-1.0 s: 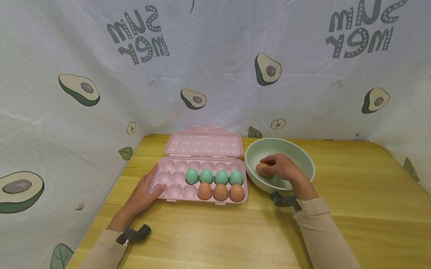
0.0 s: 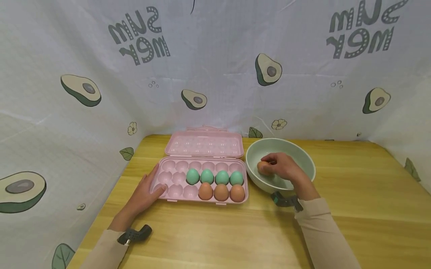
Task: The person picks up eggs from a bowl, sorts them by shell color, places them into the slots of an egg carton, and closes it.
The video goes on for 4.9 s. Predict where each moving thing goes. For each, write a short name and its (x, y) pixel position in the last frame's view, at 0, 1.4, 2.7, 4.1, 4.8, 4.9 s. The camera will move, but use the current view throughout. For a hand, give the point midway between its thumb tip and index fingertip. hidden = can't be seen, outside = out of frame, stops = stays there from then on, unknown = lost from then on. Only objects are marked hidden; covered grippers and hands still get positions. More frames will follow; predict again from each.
brown egg: (263, 167) (256, 160) (229, 164) (201, 168) (193, 176) (192, 177)
right hand: (269, 164) (261, 158) (233, 160) (205, 165) (199, 173) (199, 175)

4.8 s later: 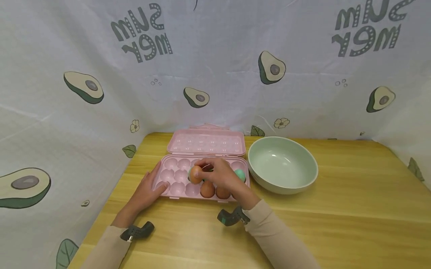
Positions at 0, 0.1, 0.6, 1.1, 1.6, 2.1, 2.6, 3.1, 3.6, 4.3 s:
brown egg: (195, 174) (194, 176) (193, 180) (194, 182) (193, 186) stops
left hand: (171, 173) (171, 173) (171, 173) (170, 173) (170, 173) (170, 174) (170, 171) (168, 162) (170, 150) (172, 129)
right hand: (201, 172) (201, 173) (201, 178) (200, 180) (200, 182) (202, 182) (206, 177) (220, 156) (239, 136) (252, 123)

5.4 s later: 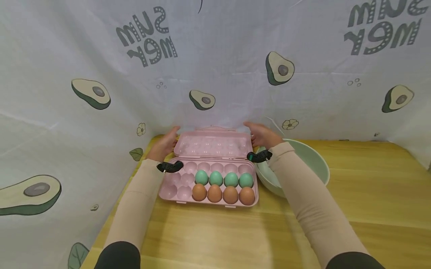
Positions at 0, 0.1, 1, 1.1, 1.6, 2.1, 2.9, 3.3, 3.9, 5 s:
pink plastic egg carton: (211, 165) (211, 165) (209, 160) (209, 160) (208, 160) (204, 162) (204, 168) (201, 174) (206, 181) (205, 185)
left hand: (185, 131) (185, 131) (181, 123) (180, 121) (176, 119) (171, 121) (162, 136) (165, 144) (183, 180) (191, 202)
right hand: (256, 127) (256, 127) (260, 117) (260, 115) (263, 113) (263, 117) (264, 128) (261, 143) (249, 183) (236, 202)

